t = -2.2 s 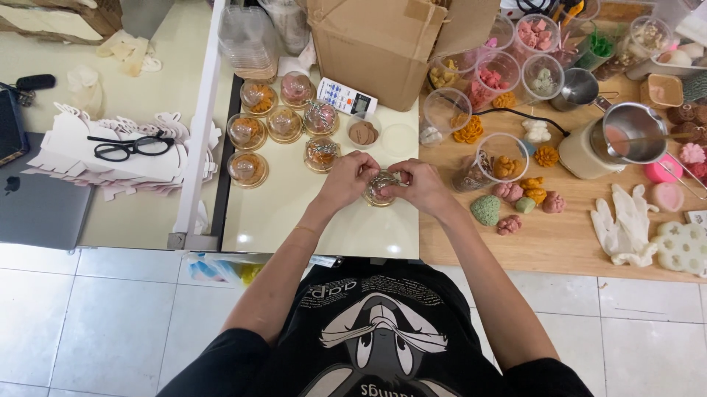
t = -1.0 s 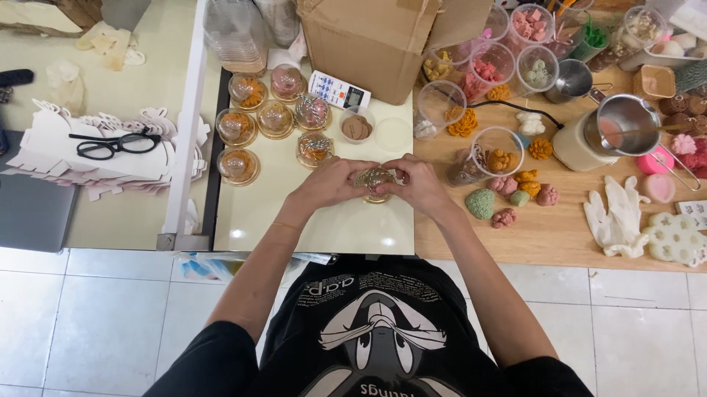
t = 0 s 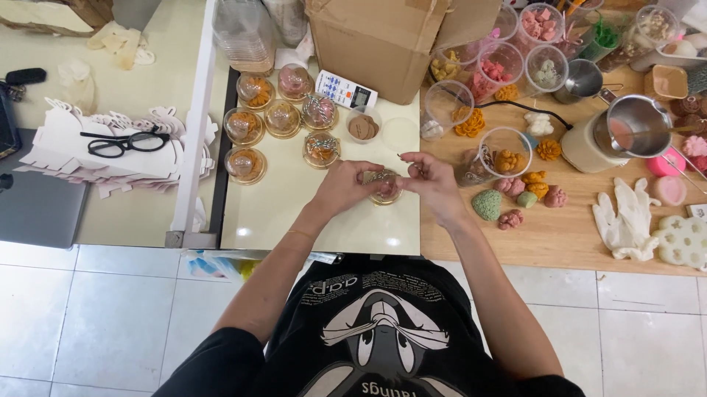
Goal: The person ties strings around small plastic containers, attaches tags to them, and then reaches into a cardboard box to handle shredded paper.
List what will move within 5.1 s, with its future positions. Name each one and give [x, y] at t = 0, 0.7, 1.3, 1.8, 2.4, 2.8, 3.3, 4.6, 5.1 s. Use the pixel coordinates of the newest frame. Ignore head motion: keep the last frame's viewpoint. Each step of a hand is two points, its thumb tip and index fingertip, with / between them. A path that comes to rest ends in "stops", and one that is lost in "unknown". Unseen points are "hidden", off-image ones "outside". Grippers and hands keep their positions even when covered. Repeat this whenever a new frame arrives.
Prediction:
black-and-white twine: [384, 176] [366, 185] [393, 176] [389, 182] [390, 180] [390, 181] [398, 182] [399, 176] [388, 185]
left hand: [386, 188]/[379, 170] [339, 175]/[336, 173] [389, 181]/[389, 174] [387, 187]/[391, 175] [363, 182]/[371, 176] [384, 178]/[389, 183] [392, 176]/[397, 175] [394, 176]/[401, 174] [391, 182]/[397, 177]
right hand: [398, 186]/[400, 161] [399, 183]/[400, 169] [399, 180]/[400, 168] [403, 182]/[403, 170] [399, 183]/[402, 172] [399, 183]/[402, 172] [409, 191]/[412, 185] [408, 181]/[406, 174] [396, 178]/[394, 167]

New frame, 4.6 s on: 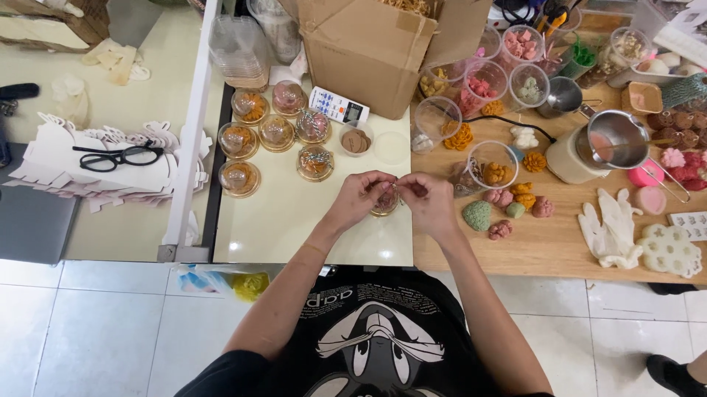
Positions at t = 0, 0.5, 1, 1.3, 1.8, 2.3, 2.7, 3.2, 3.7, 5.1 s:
clear dome container with pink candle: [383, 201] [383, 201] [383, 201] [383, 201] [383, 201] [383, 201] [383, 201] [383, 201] [383, 201] [338, 182]
black-and-white twine: [392, 185] [382, 193] [391, 192] [390, 191] [384, 195] [388, 191] [385, 189] [385, 188] [376, 196] [339, 179]
twine-tied dome container with orange candle: [315, 162] [315, 162] [315, 162] [315, 162] [315, 162] [315, 162] [315, 162] [315, 162] [315, 162] [300, 168]
left hand: [387, 185]/[393, 183] [384, 191]/[390, 186] [393, 187]/[393, 189] [397, 187]/[392, 194] [390, 187]/[383, 188] [390, 192]/[383, 192] [383, 189]/[379, 189] [382, 195]/[380, 192] [358, 203]/[355, 201] [296, 182]/[294, 151]
right hand: [400, 190]/[398, 183] [389, 186]/[387, 176] [399, 186]/[397, 181] [399, 187]/[396, 182] [394, 198]/[396, 189] [395, 194]/[395, 188] [394, 198]/[394, 193] [393, 179]/[395, 191] [399, 184]/[406, 193] [330, 199]/[346, 162]

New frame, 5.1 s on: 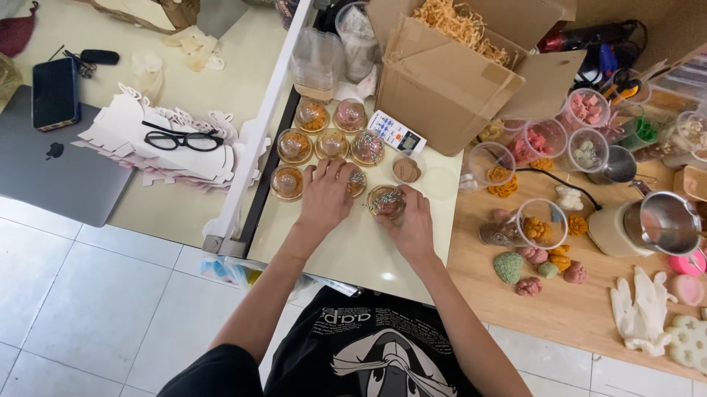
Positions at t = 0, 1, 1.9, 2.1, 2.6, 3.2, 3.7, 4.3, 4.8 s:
clear dome container with pink candle: [386, 203] [379, 188] stops
black-and-white twine: [384, 198] [378, 183] stops
clear dome container with orange candle: [288, 182] [407, 233] [408, 221] stops
black-and-white twine: hidden hidden hidden hidden hidden hidden [569, 210] [530, 184] [409, 138]
clear plastic cup of strings and ribbons: [528, 225] [528, 225] [537, 216] [546, 219] [559, 222] [564, 231] [559, 227] [577, 230] [545, 240]
left hand: [349, 196]/[355, 166] [428, 251]/[419, 210] [545, 241]/[548, 187] [541, 245]/[552, 185] [564, 224]/[561, 214] [550, 251]/[548, 228] [584, 215]/[578, 209] [527, 135]/[531, 142] [276, 86]/[280, 90]
right hand: [378, 218]/[402, 187] [585, 230]/[583, 222] [543, 218]/[542, 216] [573, 225]/[573, 220] [580, 218]/[580, 220] [574, 220]/[575, 216] [570, 222]/[565, 202] [515, 217]/[513, 201] [520, 206]/[521, 193]

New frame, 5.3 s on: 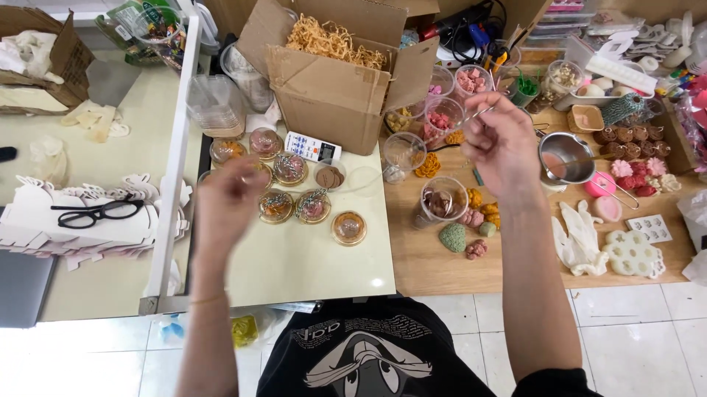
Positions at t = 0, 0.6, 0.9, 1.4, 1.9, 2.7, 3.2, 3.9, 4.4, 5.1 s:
clear dome container with orange candle: [349, 227] [349, 227] [350, 225] [351, 223] [357, 220] [362, 163] [381, 156] [366, 152] [375, 184] [373, 169]
black-and-white twine: [370, 180] [351, 195] [317, 251] [269, 245] [280, 245] [351, 203] [343, 218] [350, 205] [366, 178] [365, 149]
left hand: [264, 179]/[255, 157] [267, 206]/[276, 211] [319, 234]/[322, 234] [355, 242]/[332, 207] [360, 233]/[340, 202] [365, 175]/[345, 146] [383, 170]/[366, 139] [369, 167]/[350, 136] [386, 206]/[362, 162] [376, 186]/[354, 154]
right hand: [483, 114]/[476, 107] [434, 203]/[424, 197] [342, 245]/[333, 220] [364, 220]/[367, 220] [373, 204]/[370, 207] [361, 200]/[355, 196] [364, 187]/[360, 175] [360, 184]/[364, 175] [383, 171]/[378, 160] [353, 196]/[352, 197]

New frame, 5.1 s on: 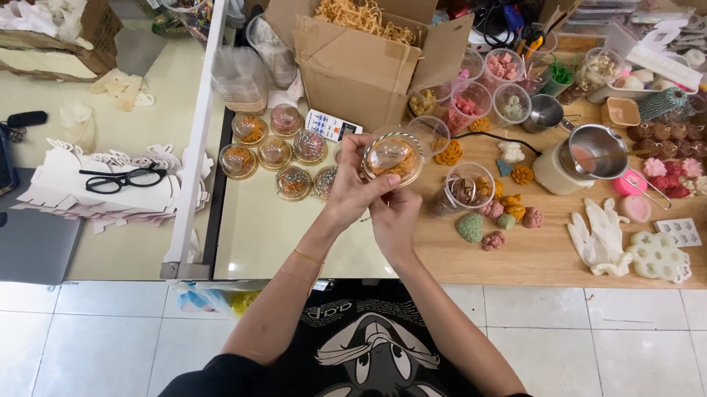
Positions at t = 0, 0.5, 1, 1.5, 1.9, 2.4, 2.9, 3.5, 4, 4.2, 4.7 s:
clear dome container with orange candle: [392, 159] [385, 184] [373, 203] [380, 198] [371, 192] [368, 173] [366, 169] [375, 165] [382, 164] [382, 168] [388, 162]
black-and-white twine: [387, 138] [369, 171] [372, 179] [376, 176] [366, 176] [390, 199] [390, 205] [381, 203] [376, 211] [377, 215] [390, 204]
left hand: [397, 178]/[375, 143] [389, 205]/[374, 159] [367, 232]/[372, 181] [379, 226]/[372, 173] [379, 214]/[369, 171] [371, 196]/[351, 142] [369, 189]/[351, 138] [373, 186]/[355, 137] [372, 181]/[365, 132] [375, 186]/[368, 134] [377, 184]/[371, 128]
right hand: [371, 187]/[370, 188] [386, 195]/[381, 190] [403, 194]/[388, 189] [401, 176]/[398, 175] [383, 176]/[385, 179] [408, 176]/[405, 174] [420, 178]/[417, 180] [393, 192]/[387, 185] [377, 197]/[372, 179] [376, 195]/[373, 180] [387, 177]/[386, 167]

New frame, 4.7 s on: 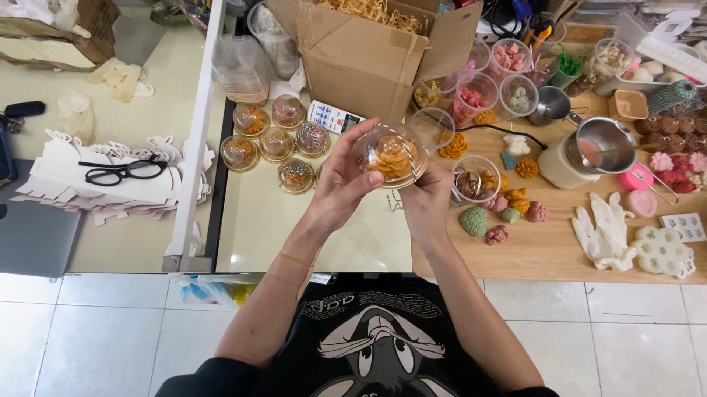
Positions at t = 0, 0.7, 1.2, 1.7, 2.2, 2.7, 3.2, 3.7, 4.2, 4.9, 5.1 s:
clear dome container with orange candle: [393, 156] [376, 149] [386, 174] [389, 215] [358, 215] [365, 205] [365, 204] [369, 211] [371, 217] stops
black-and-white twine: [394, 198] [386, 204] [402, 210] [377, 219] [378, 243] [376, 239] [372, 233] [332, 219] [381, 202] [389, 195] [385, 202]
left hand: [382, 178]/[376, 120] [386, 174]/[365, 133] [399, 193]/[366, 159] [377, 218]/[373, 204] [358, 227]/[338, 229] [363, 213]/[351, 211] [361, 214]/[351, 209] [316, 220]/[313, 222] [375, 202]/[394, 198] [386, 206]/[396, 192] [392, 197]/[395, 200]
right hand: [391, 171]/[390, 160] [408, 173]/[397, 154] [404, 157]/[400, 186] [389, 213]/[398, 208] [358, 211]/[373, 201] [379, 222]/[390, 199] [377, 226]/[387, 192] [382, 224]/[364, 193] [385, 224]/[392, 213] [398, 193]/[393, 187] [377, 177]/[369, 165]

